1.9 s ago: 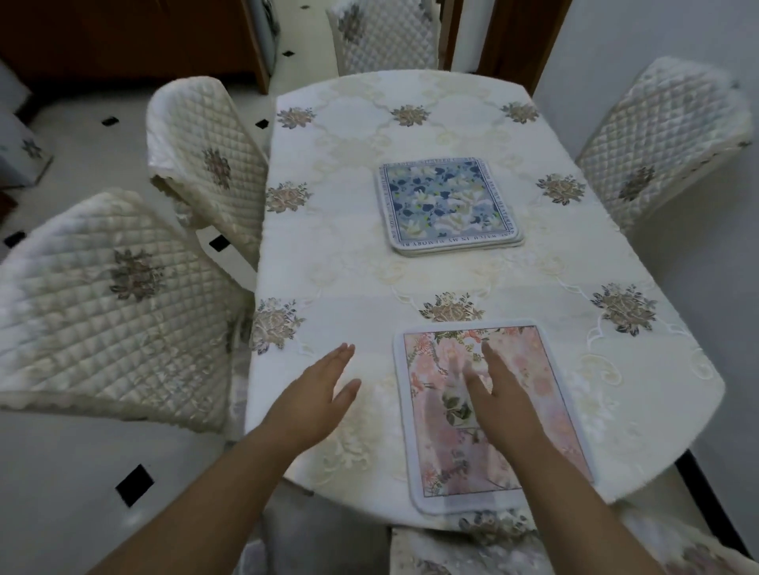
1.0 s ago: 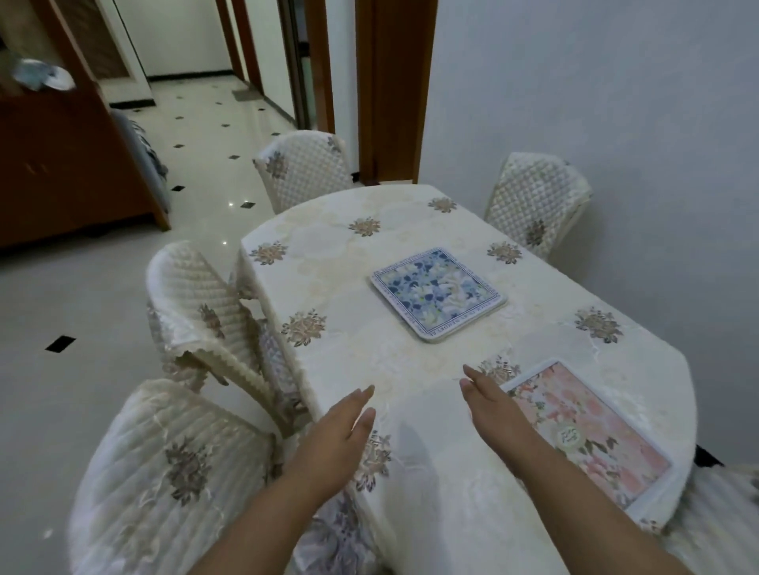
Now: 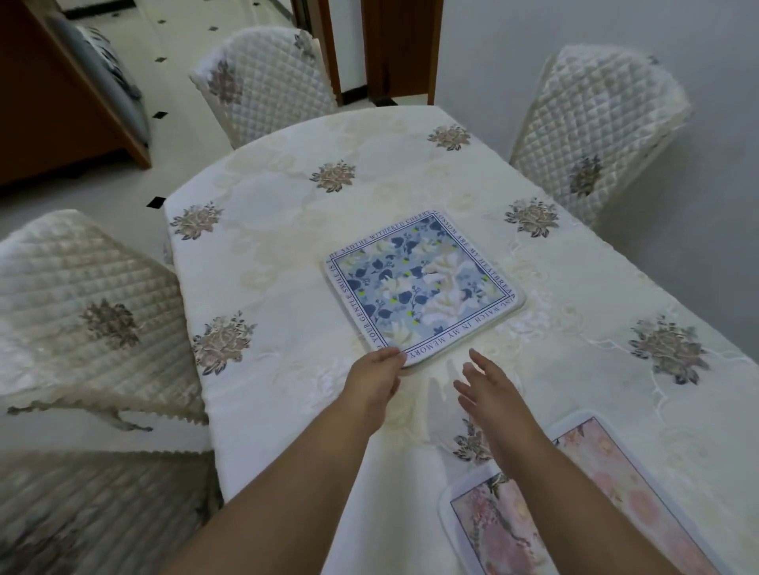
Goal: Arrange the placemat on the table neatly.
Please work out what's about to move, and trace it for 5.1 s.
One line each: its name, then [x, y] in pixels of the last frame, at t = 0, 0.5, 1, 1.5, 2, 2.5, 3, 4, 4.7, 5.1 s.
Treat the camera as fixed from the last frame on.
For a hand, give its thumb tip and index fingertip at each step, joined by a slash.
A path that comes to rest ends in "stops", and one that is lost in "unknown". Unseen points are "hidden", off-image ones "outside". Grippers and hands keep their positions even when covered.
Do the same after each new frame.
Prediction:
blue floral placemat with lettered border: [422, 285] [430, 320] [455, 377] outside outside outside hidden outside outside outside
left hand: [402, 358]/[401, 354] [429, 427]/[431, 388] [319, 414]/[335, 392] outside unknown
right hand: [465, 367]/[464, 347] [455, 360]/[468, 327] [545, 454]/[544, 382] outside unknown

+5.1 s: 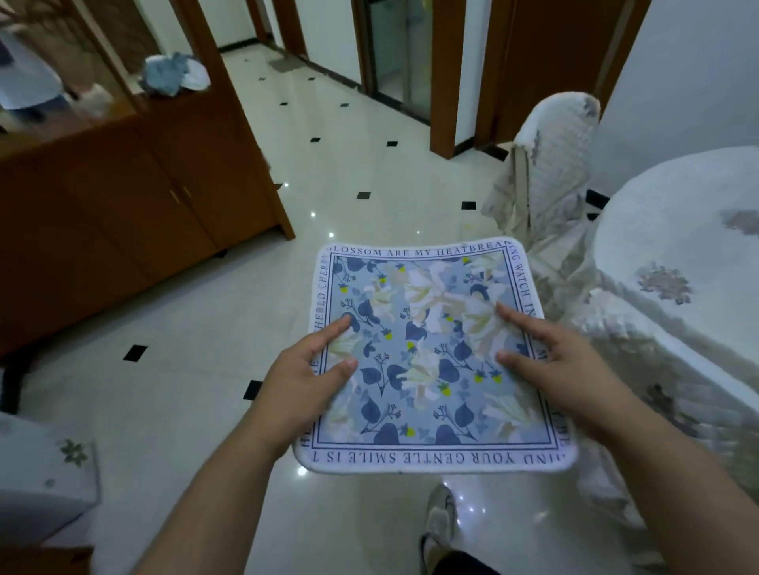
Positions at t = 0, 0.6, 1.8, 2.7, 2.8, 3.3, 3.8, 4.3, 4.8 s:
blue floral placemat with lettered border: [427, 350] [458, 201] [625, 117] [706, 189] [693, 199] [693, 200] [692, 205] [688, 210] [701, 213]
left hand: [353, 357]/[350, 315] [407, 190]/[412, 163] [592, 104]/[612, 90] [724, 165]/[752, 171] [711, 175]/[738, 182] [692, 192]/[717, 194] [698, 179]/[708, 172] [738, 198]/[750, 189] [740, 225]/[749, 233]
right hand: [497, 352]/[497, 303] [508, 196]/[515, 166] [658, 130]/[685, 115] [673, 194]/[708, 209] [665, 201]/[699, 216] [679, 211]/[715, 218] [725, 224]/[757, 243] [742, 222]/outside outside

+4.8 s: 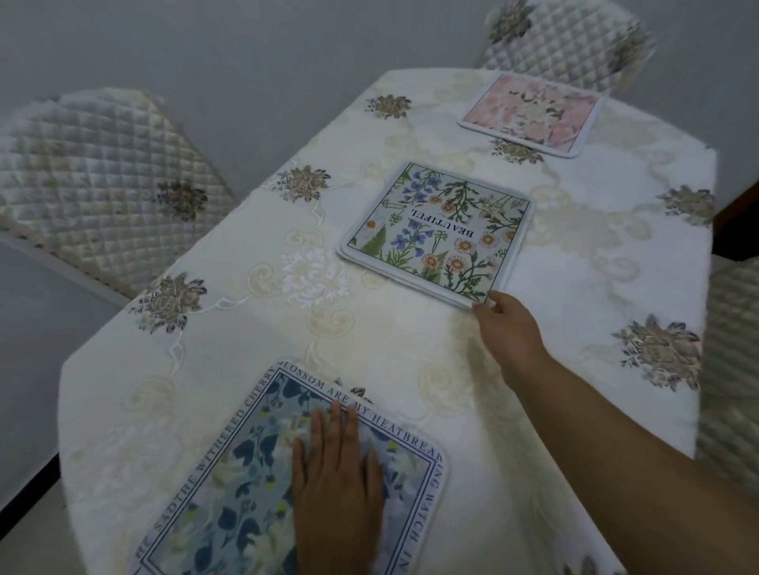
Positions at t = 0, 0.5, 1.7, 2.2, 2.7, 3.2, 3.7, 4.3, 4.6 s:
wildflower placemat with BEAUTIFUL print: [439, 232] [441, 228] outside outside hidden hidden hidden outside outside
left hand: [370, 445]/[352, 412] [368, 416]/[356, 378] outside unknown
right hand: [480, 299]/[492, 288] [477, 280]/[484, 253] outside unknown

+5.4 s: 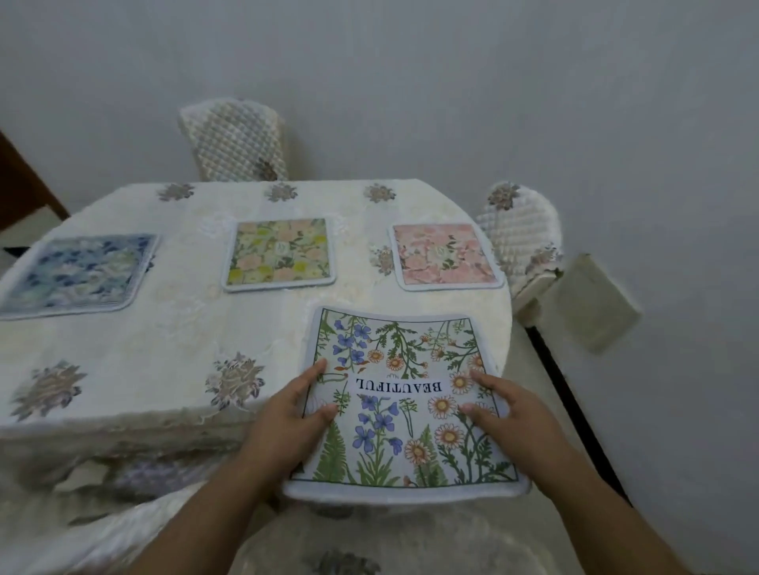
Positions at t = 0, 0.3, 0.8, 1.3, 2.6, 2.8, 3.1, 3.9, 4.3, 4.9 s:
wildflower placemat with BEAUTIFUL print: [401, 397] [384, 362] [352, 341] [349, 326] [360, 323] stops
green placemat with yellow and pink flowers: [280, 251] [280, 251] [280, 251] [280, 251] [280, 251] [280, 251] [280, 251] [279, 245] [291, 283] [294, 291]
left hand: [334, 402]/[325, 355] [339, 364]/[325, 333] [310, 343]/[299, 320] [311, 328]/[300, 306] [334, 306]/[323, 287] [324, 305]/[304, 288] [307, 310]/[293, 292] [234, 267]/[232, 265] [245, 295]/[259, 286] [239, 310]/[240, 285]
right hand: [465, 402]/[470, 370] [434, 352]/[435, 331] [390, 333]/[393, 316] [387, 323]/[393, 305] [357, 302]/[371, 284] [364, 301]/[379, 284] [364, 300]/[376, 284] [317, 253]/[321, 254] [338, 293]/[327, 289] [338, 298]/[336, 280]

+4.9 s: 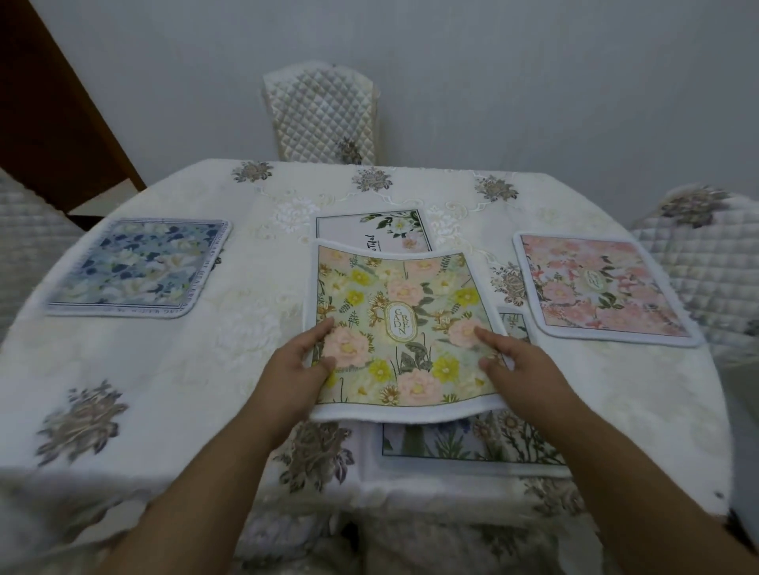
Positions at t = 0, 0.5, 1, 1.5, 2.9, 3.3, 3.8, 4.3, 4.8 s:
green placemat with yellow and pink flowers: [402, 326] [327, 445] [35, 496] [105, 444] [263, 367] stops
white placemat with cursive Beautiful print: [372, 235] [372, 235] [372, 235] [372, 235] [372, 235] [372, 235] [372, 235] [370, 241] [324, 263]
left hand: [331, 357]/[336, 319] [142, 534]/[166, 458] outside outside [215, 392]/[216, 354] [256, 328]/[252, 298] [295, 278]/[282, 253] [328, 245]/[326, 228] [246, 261]/[258, 232]
right hand: [481, 356]/[475, 325] [490, 546]/[479, 444] outside/[138, 526] [148, 533]/[180, 455] [277, 397]/[308, 361] [281, 326]/[307, 300] [383, 273]/[411, 264] [430, 267]/[434, 259] [374, 296]/[370, 279]

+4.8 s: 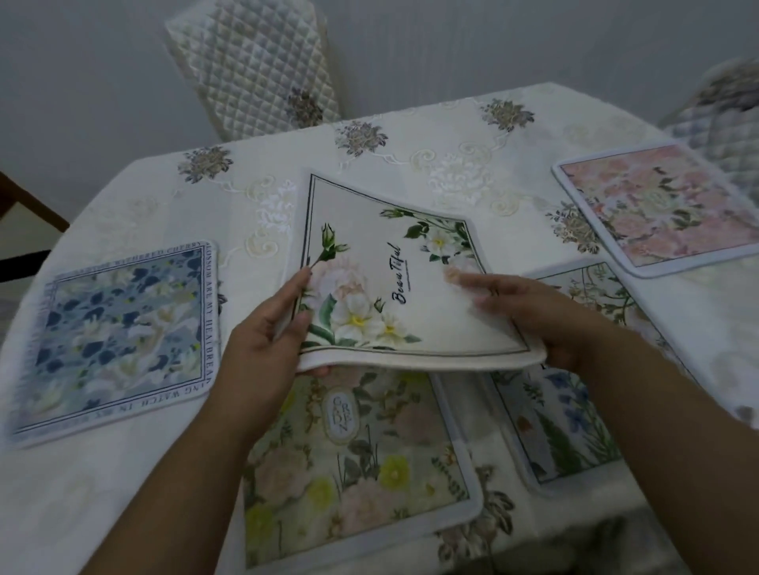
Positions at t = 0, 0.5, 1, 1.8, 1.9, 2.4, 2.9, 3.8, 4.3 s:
white placemat with cursive Beautiful print: [400, 279] [267, 566] hidden hidden hidden hidden hidden outside outside
left hand: [305, 312]/[308, 267] outside unknown
right hand: [475, 303]/[459, 281] outside unknown

